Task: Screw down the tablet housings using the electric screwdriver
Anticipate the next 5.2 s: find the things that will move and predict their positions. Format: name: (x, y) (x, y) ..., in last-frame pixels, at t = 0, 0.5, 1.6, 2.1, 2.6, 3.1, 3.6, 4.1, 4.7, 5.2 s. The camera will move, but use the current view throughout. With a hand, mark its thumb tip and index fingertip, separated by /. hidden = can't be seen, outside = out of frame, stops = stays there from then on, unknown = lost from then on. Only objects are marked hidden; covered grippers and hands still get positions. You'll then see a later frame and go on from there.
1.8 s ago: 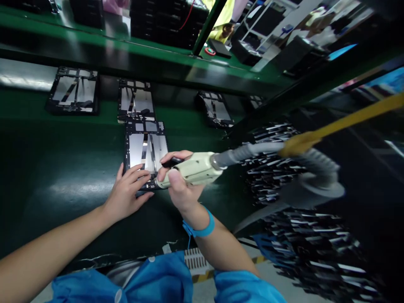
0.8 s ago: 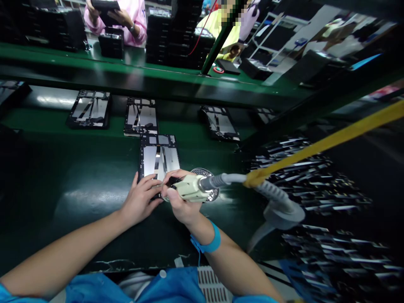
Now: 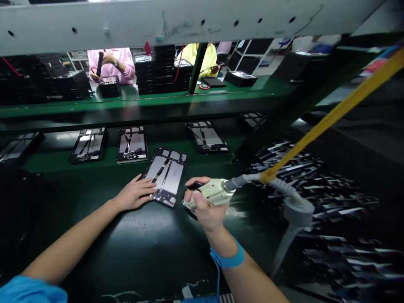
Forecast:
cream electric screwdriver: (211, 194) (215, 194) (221, 184) (213, 184) (217, 185) (225, 184) (221, 184) (227, 188) (187, 202) (179, 208)
open black and silver tablet housing: (165, 175) (156, 144) stops
open black and silver tablet housing: (132, 144) (130, 141) (159, 209) (156, 187) stops
left hand: (151, 198)/(158, 191) (142, 147)/(140, 145) (137, 212)/(134, 198) (154, 252)/(162, 247) (156, 251)/(167, 246) (157, 235)/(165, 229) (156, 222)/(163, 218) stops
right hand: (193, 190)/(196, 182) (193, 189)/(195, 182) (202, 182)/(204, 177) (197, 183)/(199, 179) (198, 185)/(199, 181) (205, 182)/(209, 177) (203, 180)/(207, 175) (206, 183)/(210, 178) (168, 206)/(173, 193) (160, 211)/(165, 203)

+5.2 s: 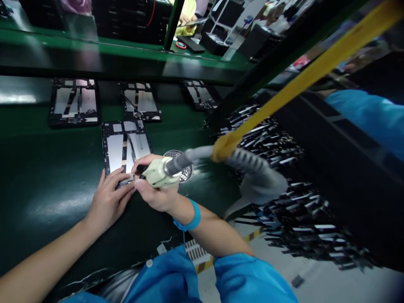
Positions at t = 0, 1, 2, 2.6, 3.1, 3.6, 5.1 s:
cream electric screwdriver: (160, 173) (207, 134) (160, 167) (152, 173) (209, 149) (208, 147) (198, 144)
open black and silver tablet housing: (127, 151) (127, 151) (127, 151) (127, 151) (118, 171) (117, 176) (107, 105)
open black and silver tablet housing: (140, 101) (140, 101) (140, 101) (140, 101) (140, 101) (140, 101) (90, 96)
left hand: (129, 190)/(136, 184) (130, 189)/(136, 184) (134, 190)/(136, 179) (129, 187)/(135, 181) (84, 200)/(101, 193) (93, 168)/(87, 174) (65, 97)/(65, 97)
right hand: (136, 180)/(142, 169) (191, 129)/(197, 126) (131, 175)/(137, 158) (125, 182)/(130, 166) (186, 146)/(190, 140) (188, 143)/(192, 138) (183, 141)/(184, 138)

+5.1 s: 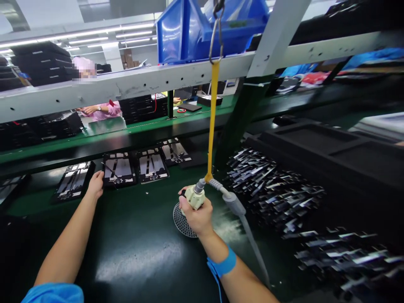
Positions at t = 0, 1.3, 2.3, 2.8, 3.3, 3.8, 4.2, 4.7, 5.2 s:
cream electric screwdriver: (194, 197) (191, 197) (195, 196) (196, 196) (184, 214) (166, 230) (173, 223) (197, 194) (197, 195)
open black and silver tablet housing: (119, 168) (147, 245) (144, 217) stops
left hand: (105, 171)/(105, 170) outside/(154, 292) (147, 260)/(155, 252) (147, 260)/(154, 254) (149, 254)/(155, 248) stops
right hand: (180, 196)/(182, 193) (175, 198)/(177, 193) (180, 196)/(184, 191) (180, 195)/(186, 191) (168, 212)/(171, 205) (147, 237)/(150, 222) (157, 225)/(160, 213) (183, 193)/(187, 189) (184, 192)/(189, 189)

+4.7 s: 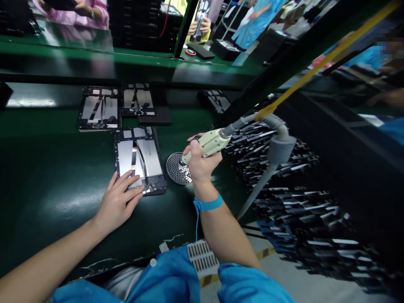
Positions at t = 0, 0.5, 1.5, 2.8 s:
cream electric screwdriver: (208, 144) (209, 144) (162, 178) (207, 154)
open black and silver tablet housing: (139, 161) (139, 161) (136, 157) (2, 94)
left hand: (139, 194)/(144, 188) (139, 194)/(144, 188) (126, 180)/(127, 176) outside
right hand: (191, 140)/(196, 138) (194, 139)/(199, 137) (137, 184)/(141, 168) (184, 150)/(189, 144)

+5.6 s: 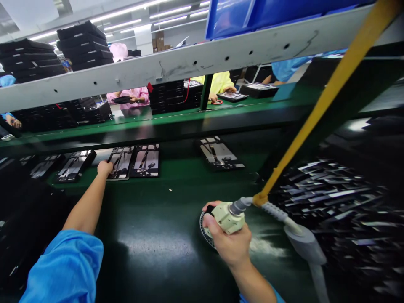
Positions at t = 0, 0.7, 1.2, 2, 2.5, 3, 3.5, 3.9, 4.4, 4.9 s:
cream electric screwdriver: (226, 217) (227, 219) (226, 214) (224, 210) (223, 209) (224, 210) (235, 212) (247, 223) (247, 222) (226, 237)
open black and silver tablet housing: (146, 160) (144, 160) (151, 160) (173, 246) (173, 244) (170, 212) stops
right hand: (205, 213)/(208, 207) (206, 215)/(208, 209) (207, 211)/(209, 206) (203, 209)/(207, 204) (202, 209)/(206, 206) (202, 211)/(206, 206) (211, 210)/(213, 205) (222, 215)/(228, 210) (222, 213)/(228, 208) (203, 230)/(207, 219)

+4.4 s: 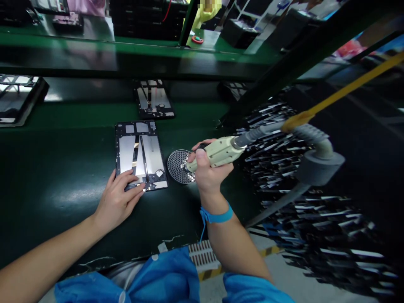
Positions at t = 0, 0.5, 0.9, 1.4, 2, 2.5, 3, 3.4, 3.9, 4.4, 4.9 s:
cream electric screwdriver: (218, 153) (210, 167) (179, 172) (175, 177) (220, 141) (216, 139) (182, 168) (166, 173) (161, 173) (217, 169) (199, 161)
open black and silver tablet housing: (140, 156) (140, 156) (140, 156) (140, 156) (140, 156) (140, 156) (140, 156) (140, 156) (138, 151) (66, 171) (37, 96)
left hand: (138, 192)/(144, 187) (141, 189)/(147, 185) (142, 190)/(148, 185) (141, 189)/(147, 186) (139, 190)/(145, 186) (138, 190)/(145, 186) (143, 192)/(145, 181) (143, 192)/(146, 183) (143, 187)/(144, 177) (70, 206)/(74, 192) (85, 110)/(81, 108)
right hand: (197, 148)/(202, 143) (183, 163)/(188, 152) (156, 176)/(160, 161) (148, 180)/(155, 164) (200, 136)/(206, 132) (195, 135)/(203, 132) (159, 169)/(165, 155) (142, 179)/(147, 163) (137, 178)/(141, 164) (187, 170)/(191, 156) (176, 159)/(178, 153)

